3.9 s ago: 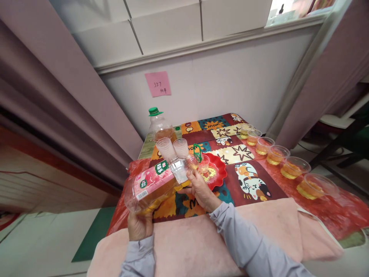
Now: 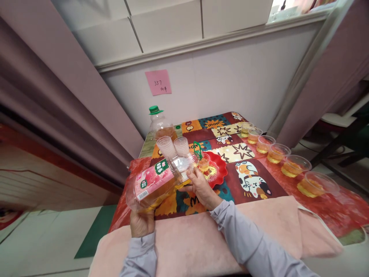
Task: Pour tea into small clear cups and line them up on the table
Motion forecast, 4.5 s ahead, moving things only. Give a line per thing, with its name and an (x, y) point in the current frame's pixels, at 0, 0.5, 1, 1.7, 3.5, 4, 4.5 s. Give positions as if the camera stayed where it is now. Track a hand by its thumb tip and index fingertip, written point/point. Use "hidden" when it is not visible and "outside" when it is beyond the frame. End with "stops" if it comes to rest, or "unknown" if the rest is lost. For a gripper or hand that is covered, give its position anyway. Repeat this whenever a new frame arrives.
small clear plastic cup: (203, 162) (203, 162) (203, 162) (201, 161) (236, 123) (234, 128) (235, 133)
left hand: (139, 195)/(138, 181) (135, 199)/(146, 182) (166, 203)/(138, 189) (165, 198)/(133, 190) unknown
right hand: (186, 169)/(184, 162) (176, 178)/(189, 155) (160, 184)/(176, 157) (196, 167)/(200, 154) (230, 128)/(236, 125) (230, 130)/(238, 127) (186, 141)/(185, 139)

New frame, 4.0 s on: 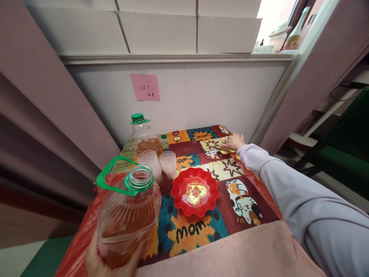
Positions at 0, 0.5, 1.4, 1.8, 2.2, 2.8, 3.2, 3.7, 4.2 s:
large open tea bottle with pink label and green handle: hidden hidden (130, 215) (137, 213) (139, 212) (150, 215) (151, 211) (152, 210) (134, 222)
small clear plastic cup: hidden (167, 161) (169, 151) (195, 184) (196, 186) (197, 183) stops
right hand: (221, 145)/(228, 143) (177, 158)/(175, 156) (173, 153)/(174, 155) (199, 187)/(199, 188) (200, 194)/(198, 183) (154, 244)/(168, 185) (164, 234)/(177, 180) (177, 210)/(183, 175) (172, 211)/(175, 180)

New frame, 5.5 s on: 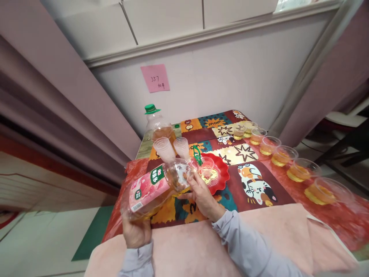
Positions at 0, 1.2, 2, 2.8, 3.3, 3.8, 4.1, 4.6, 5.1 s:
left hand: (125, 203)/(128, 190) (123, 204)/(130, 190) (117, 213)/(129, 198) (117, 213)/(130, 199) (118, 213)/(129, 199) (118, 215)/(128, 204) (116, 214)/(127, 196) stops

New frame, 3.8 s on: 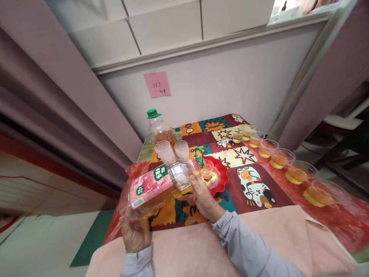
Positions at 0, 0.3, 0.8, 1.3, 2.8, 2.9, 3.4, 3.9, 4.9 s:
large open tea bottle with pink label and green handle: (156, 190) (155, 190) (156, 190) (156, 191) (156, 190) (155, 190) (158, 189) (163, 183) (161, 185)
left hand: (121, 215)/(130, 204) (119, 214)/(129, 197) (121, 214)/(129, 195) (121, 215)/(129, 196) (120, 214)/(129, 198) (118, 216)/(129, 199) (119, 214)/(132, 192) (131, 210)/(139, 189) (161, 212)/(135, 199)
right hand: (190, 175)/(185, 174) (191, 175)/(185, 172) (189, 175)/(185, 170) (190, 175)/(184, 171) (190, 175)/(185, 171) (190, 175)/(185, 170) (189, 176)/(186, 169) (181, 182)/(188, 161) (191, 171)/(196, 154)

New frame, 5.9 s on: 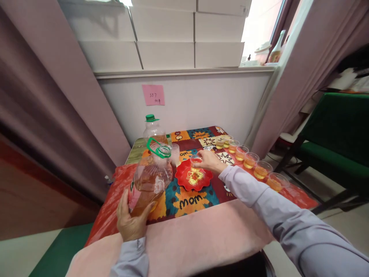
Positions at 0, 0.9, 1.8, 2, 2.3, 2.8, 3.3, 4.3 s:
large open tea bottle with pink label and green handle: (150, 180) (149, 183) (150, 181) (151, 179) (150, 182) (151, 180) (154, 178) (160, 178)
small clear plastic cup: (196, 164) (225, 144) (225, 147) stops
small clear plastic cup: hidden hidden (173, 150) (175, 151) (174, 149) (173, 145) (193, 169) (194, 168)
right hand: (194, 165)/(198, 158) (222, 148)/(226, 144) (197, 144)/(196, 143) (177, 153)/(175, 151) (175, 153)/(174, 155) (172, 146)/(172, 148) (196, 170)/(195, 173) (169, 184)/(178, 160)

